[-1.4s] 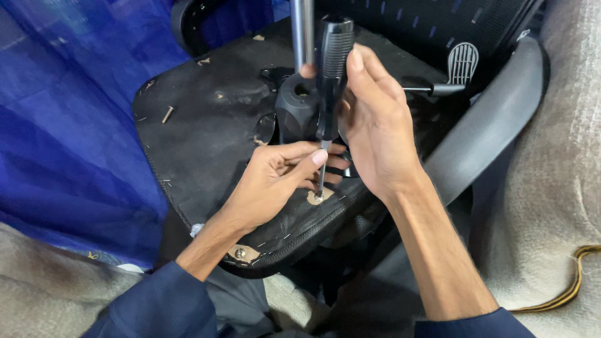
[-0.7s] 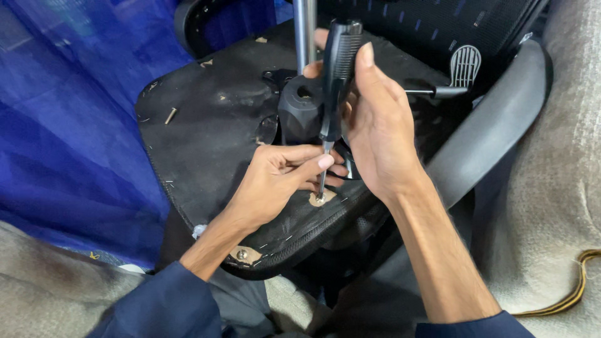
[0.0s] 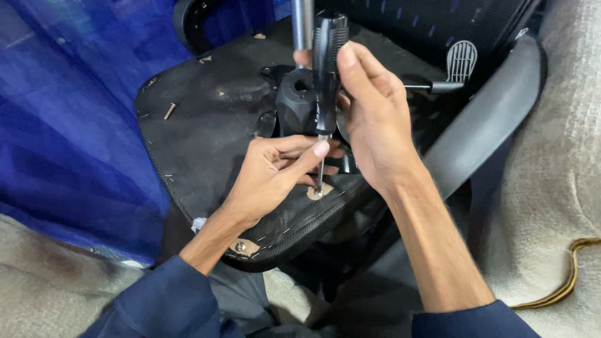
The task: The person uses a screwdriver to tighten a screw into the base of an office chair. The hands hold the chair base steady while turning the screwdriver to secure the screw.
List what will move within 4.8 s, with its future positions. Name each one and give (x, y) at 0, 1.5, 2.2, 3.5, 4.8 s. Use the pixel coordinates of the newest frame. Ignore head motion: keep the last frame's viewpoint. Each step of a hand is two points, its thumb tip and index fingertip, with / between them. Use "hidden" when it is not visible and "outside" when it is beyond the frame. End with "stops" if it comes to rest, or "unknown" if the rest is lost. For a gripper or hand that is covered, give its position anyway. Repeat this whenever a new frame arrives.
black-handled screwdriver: (326, 103) (340, 100) (339, 92) (338, 92) (347, 92)
left hand: (321, 147)/(334, 145) (327, 149)/(334, 141) (331, 148)/(333, 140) (333, 149)/(336, 143) (330, 144)/(339, 132)
right hand: (346, 44)/(310, 45) (379, 33)/(317, 39) (365, 32)/(326, 44) (374, 35)/(320, 43) (366, 39)/(341, 48)

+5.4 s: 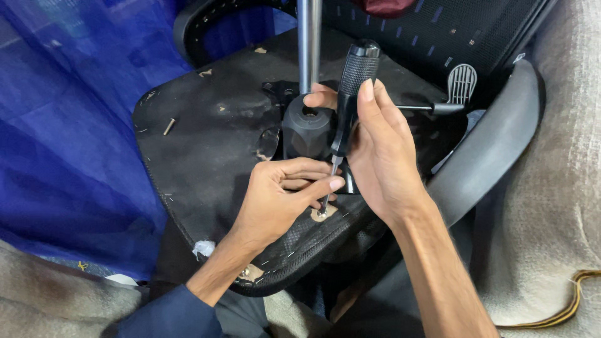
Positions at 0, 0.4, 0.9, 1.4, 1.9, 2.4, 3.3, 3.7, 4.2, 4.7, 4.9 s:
black-handled screwdriver: (345, 127) (338, 127) (348, 129) (341, 130) (341, 130) (340, 129) (340, 130) (337, 129) (337, 128) (335, 130) (332, 132)
left hand: (336, 183)/(337, 170) (336, 201)/(345, 181) (331, 183)/(343, 178) (337, 191)/(340, 185) (336, 185)/(342, 182) (337, 184)/(340, 183) (332, 177)/(342, 176) (330, 179)/(340, 172) (326, 175)/(338, 166) (330, 181)/(333, 169) (325, 176)/(337, 168)
right hand: (372, 82)/(332, 86) (377, 80)/(321, 72) (359, 82)/(332, 54) (380, 75)/(318, 77) (384, 76)/(322, 82) (373, 83)/(332, 92) (383, 80)/(330, 93) (377, 86)/(320, 83) (365, 91)/(323, 94) (361, 95)/(332, 90) (368, 94)/(319, 90)

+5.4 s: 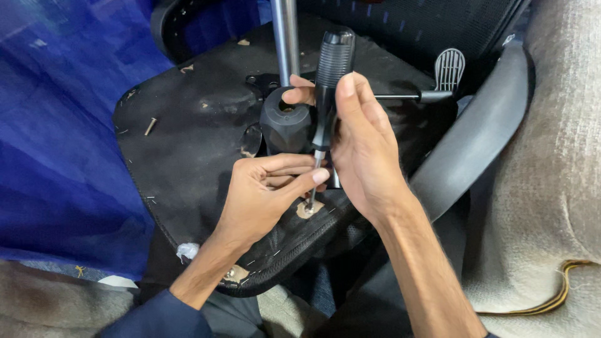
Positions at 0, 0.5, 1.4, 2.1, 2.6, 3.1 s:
right hand: (352, 77)/(316, 86) (353, 74)/(325, 74) (358, 74)/(304, 70) (362, 74)/(308, 81) (368, 73)/(312, 67) (364, 75)/(304, 76)

